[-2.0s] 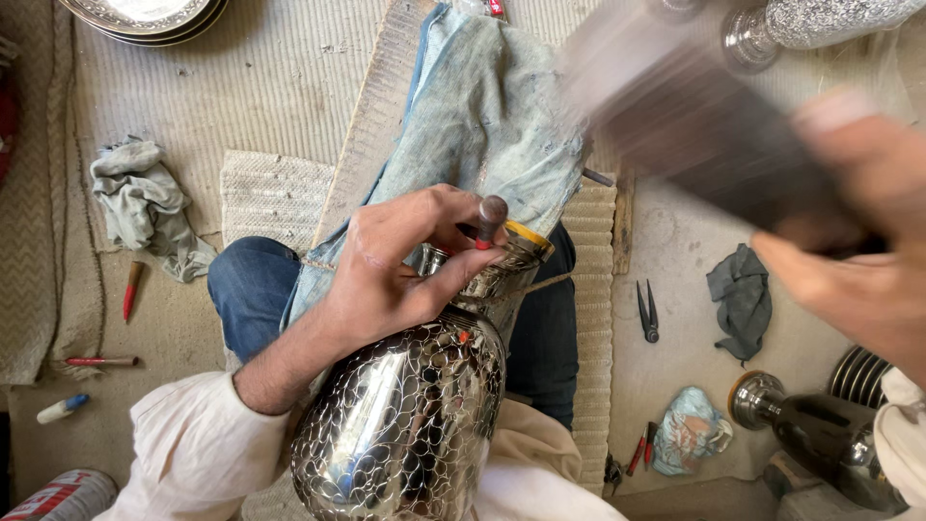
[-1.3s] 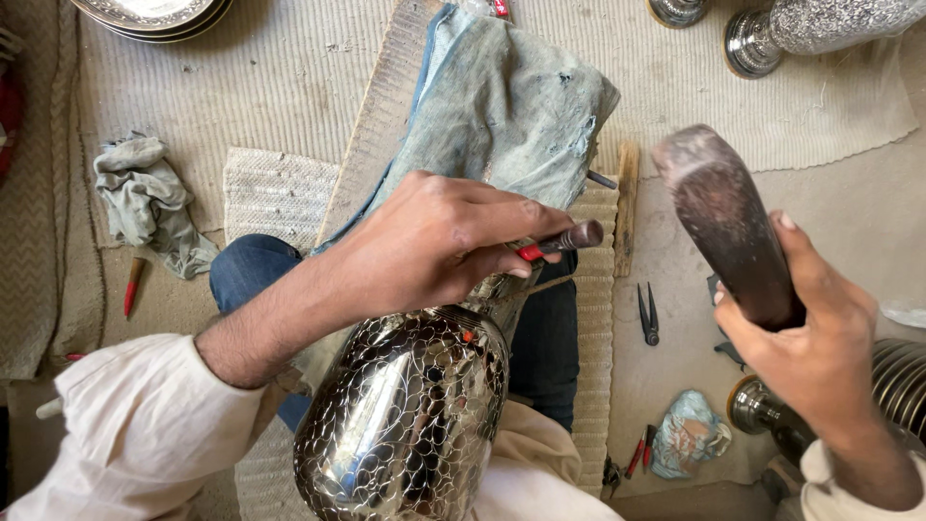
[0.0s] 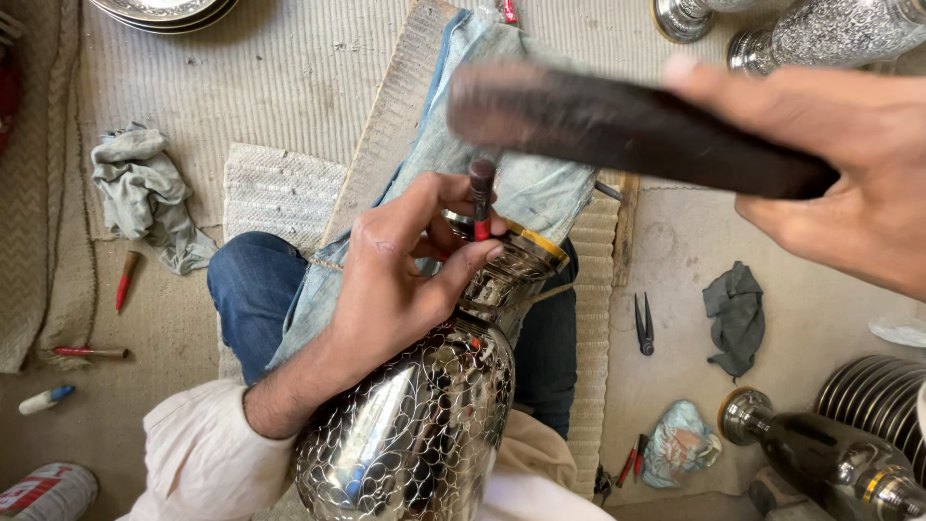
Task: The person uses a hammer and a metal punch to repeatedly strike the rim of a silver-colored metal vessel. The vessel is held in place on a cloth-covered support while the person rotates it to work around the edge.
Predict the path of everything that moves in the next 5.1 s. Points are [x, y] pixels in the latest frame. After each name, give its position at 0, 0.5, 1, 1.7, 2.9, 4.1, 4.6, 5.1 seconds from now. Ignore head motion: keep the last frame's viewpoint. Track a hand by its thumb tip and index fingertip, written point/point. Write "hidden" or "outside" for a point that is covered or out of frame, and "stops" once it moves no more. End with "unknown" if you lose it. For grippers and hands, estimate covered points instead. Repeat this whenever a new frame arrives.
dark wooden mallet bar: [637, 130] [633, 127] [642, 149] [702, 159] [625, 87] [875, 44] [808, 101] [646, 212]
metal punch with red band: [482, 203] [471, 207] [468, 215] [527, 225] [469, 189] [454, 204] [496, 227] [461, 197]
left hand: [494, 242]/[479, 194] [493, 244]/[473, 197] [489, 249]/[466, 197] [503, 259]/[532, 203] [479, 236]/[473, 171] [473, 246]/[462, 177] [481, 265]/[508, 208] [463, 239]/[480, 212]
right hand: [743, 183]/[675, 88] [748, 189]/[684, 85] [765, 187]/[746, 104] [760, 230]/[765, 121] [735, 161]/[681, 46] [756, 127]/[738, 37] [754, 189]/[733, 63] [694, 284]/[690, 202]

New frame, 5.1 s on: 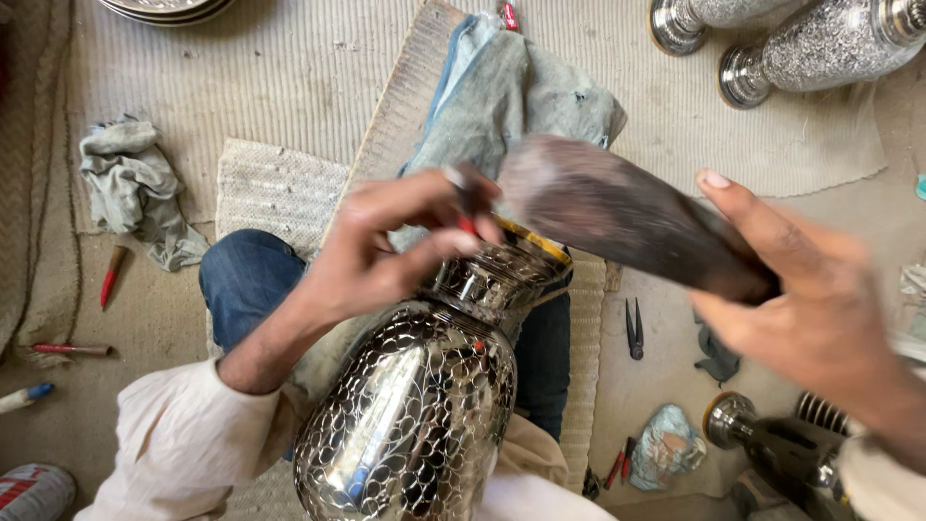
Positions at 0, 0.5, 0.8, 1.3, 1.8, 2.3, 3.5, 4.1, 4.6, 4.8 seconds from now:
dark wooden mallet bar: [644, 220] [557, 391] [552, 392] [675, 346] [664, 314] [683, 353] [693, 328] [762, 241] [677, 188] [660, 163]
metal punch with red band: [464, 203] [355, 261] [439, 266] [545, 259] [554, 269] [563, 314] [562, 294] [545, 258] [521, 231] [500, 224]
left hand: [466, 244]/[483, 218] [379, 283]/[389, 244] [430, 282]/[449, 253] [520, 293]/[569, 234] [519, 299]/[577, 246] [528, 318]/[613, 301] [515, 293]/[600, 269] [511, 286]/[558, 233] [500, 269]/[531, 204] [483, 267]/[503, 194]
right hand: [691, 291]/[687, 211] [547, 489]/[529, 412] [534, 446]/[534, 373] [611, 396]/[640, 349] [635, 362]/[687, 322] [609, 378]/[668, 340] [632, 360]/[709, 311] [674, 309]/[743, 229] [668, 288]/[676, 194] [680, 259]/[695, 152]

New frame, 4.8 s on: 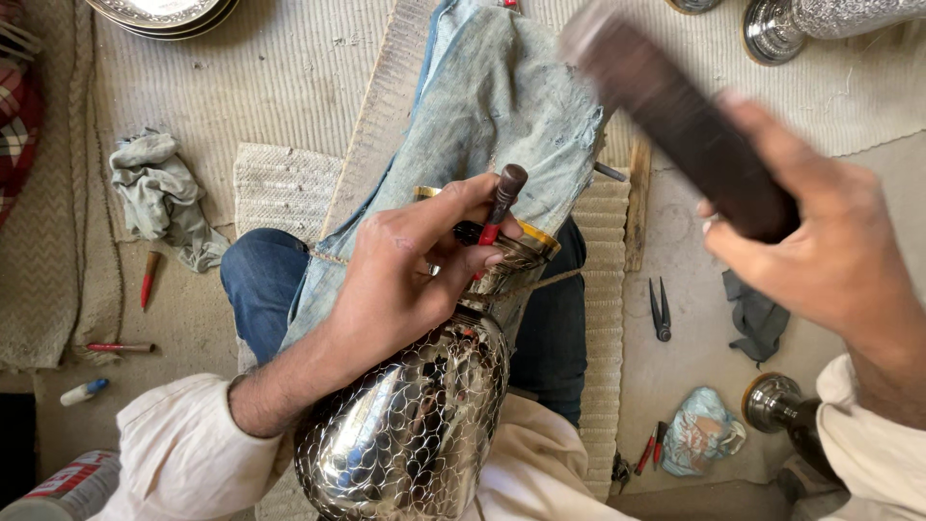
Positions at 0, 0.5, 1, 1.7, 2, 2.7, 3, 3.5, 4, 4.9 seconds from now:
dark wooden mallet bar: [683, 127] [643, 184] [690, 296] [657, 367] [681, 334] [788, 371] [697, 343] [606, 302] hidden hidden
metal punch with red band: [501, 207] [503, 214] [568, 279] [566, 356] [579, 336] [581, 328] [580, 315] [441, 351] [307, 386] [315, 187]
twisted rope: [331, 256] [331, 256] [331, 256] [331, 256] [331, 256] [331, 256] [331, 256] [331, 256] [451, 265] [439, 230]
left hand: [485, 254]/[501, 174] [497, 262]/[512, 187] [530, 300]/[596, 255] [532, 351]/[612, 358] [533, 341]/[599, 346] [527, 317]/[613, 323] [527, 295]/[602, 294] outside [348, 414]/[340, 369] [347, 188]/[341, 179]
right hand: [708, 235]/[721, 112] [710, 251]/[694, 138] [684, 341]/[729, 298] [659, 360]/[698, 365] [661, 356]/[732, 340] [678, 342]/[761, 347] [658, 349]/[739, 341] [594, 321]/[633, 283] [590, 217]/[588, 203] [555, 200]/[530, 182]

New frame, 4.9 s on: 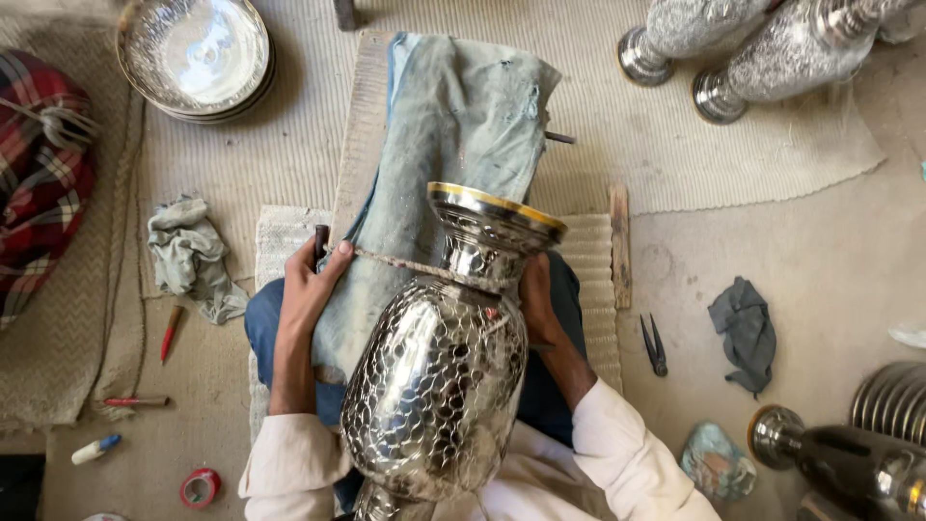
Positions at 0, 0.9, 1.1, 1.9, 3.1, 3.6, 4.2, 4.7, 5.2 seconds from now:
metal punch with red band: [318, 249] [258, 210] [293, 216] [217, 483] [308, 350] [287, 376] [310, 355] [314, 343] [449, 281]
shiny vase with scale pattern: [438, 369] [438, 369] [423, 382] [413, 375] [432, 352] [397, 367] [414, 373] [430, 364] [440, 281]
twisted rope: [427, 269] [443, 192] [409, 187] [423, 153] stops
left hand: [347, 248]/[341, 242] [293, 194]/[289, 213] [309, 205]/[310, 201] [250, 459]/[280, 448] [328, 375]/[374, 345] [302, 347]/[331, 320] [328, 332]/[349, 314] [333, 320]/[347, 307] [451, 302]/[450, 271]
right hand: [531, 252]/[509, 239] [507, 247]/[508, 192] [439, 291]/[425, 245] [540, 226]/[539, 202] [424, 383]/[409, 358] [424, 406]/[407, 371] [446, 423]/[422, 379] [467, 423]/[450, 358] [576, 385]/[582, 347]

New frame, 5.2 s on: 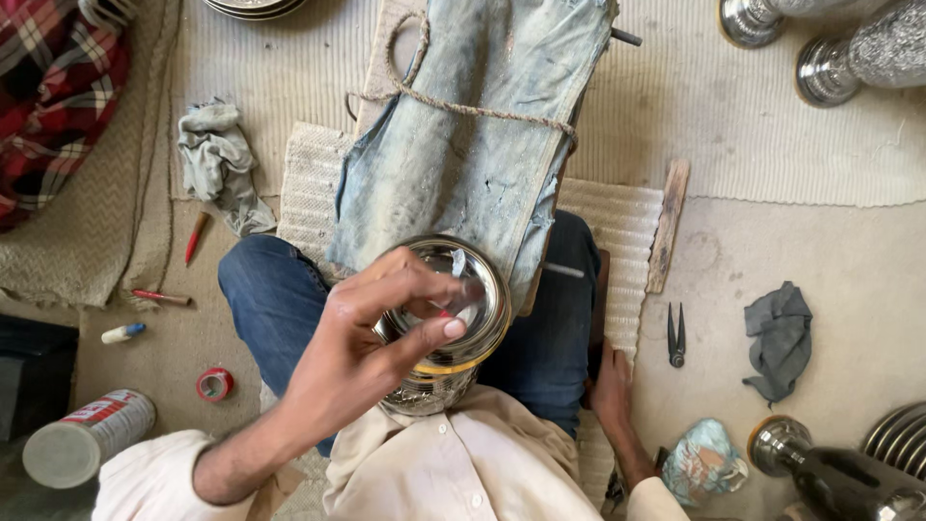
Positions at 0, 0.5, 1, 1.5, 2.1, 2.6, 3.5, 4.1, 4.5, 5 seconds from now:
dark wooden mallet bar: [599, 318] [711, 267] [691, 236] [685, 223] [587, 251] [609, 260] [692, 308] [690, 368] [707, 414] [646, 379]
metal punch with red band: [456, 301] [471, 285] [466, 296] [486, 303] [474, 303] [476, 315] [538, 327] [557, 367] [567, 399] [520, 325]
left hand: [453, 326]/[459, 289] [480, 323]/[478, 249] [482, 333]/[472, 254] [490, 339]/[497, 253] [484, 341]/[473, 258] [486, 353]/[471, 276] [513, 374]/[559, 303] [517, 400]/[585, 345] [522, 423]/[609, 390] [506, 363]/[545, 291]
right hand: [592, 370]/[610, 335] [649, 347]/[667, 307] [636, 331]/[649, 274] [632, 312]/[649, 214] [649, 299]/[605, 204] [670, 300]/[636, 208] [656, 387]/[681, 302] [621, 421]/[660, 378] [620, 423]/[674, 398] [606, 414]/[652, 365]

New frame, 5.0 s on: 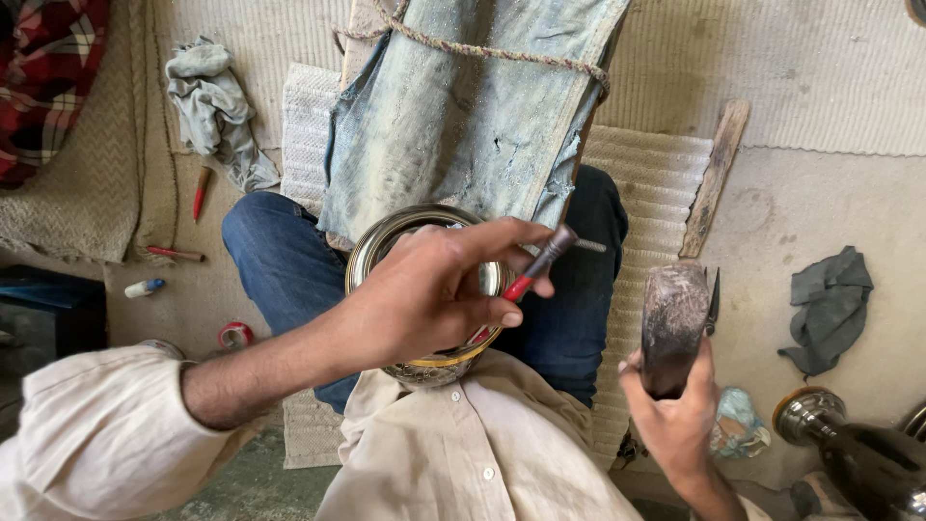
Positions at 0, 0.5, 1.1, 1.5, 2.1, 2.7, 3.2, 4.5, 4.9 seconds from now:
dark wooden mallet bar: [673, 330] [763, 270] [669, 201] [675, 167] [643, 240] [669, 317] [801, 374] [702, 336] [797, 324]
metal punch with red band: [528, 278] [537, 288] [510, 260] [502, 270] [499, 288] [558, 319] [564, 349] [527, 294] [533, 299]
left hand: [512, 319]/[558, 240] [513, 320]/[577, 244] [497, 304]/[523, 217] [488, 314]/[510, 226] [492, 322]/[511, 248] [509, 339]/[577, 287] [522, 371]/[592, 330] [510, 331]/[562, 253] [509, 341]/[579, 264]
right hand: [626, 365]/[681, 316] [669, 333]/[739, 252] [667, 297]/[654, 174] [692, 282]/[684, 150] [725, 302]/[701, 198] [663, 373]/[703, 311] [676, 375]/[781, 340] [641, 403]/[690, 328] [698, 373]/[777, 312]

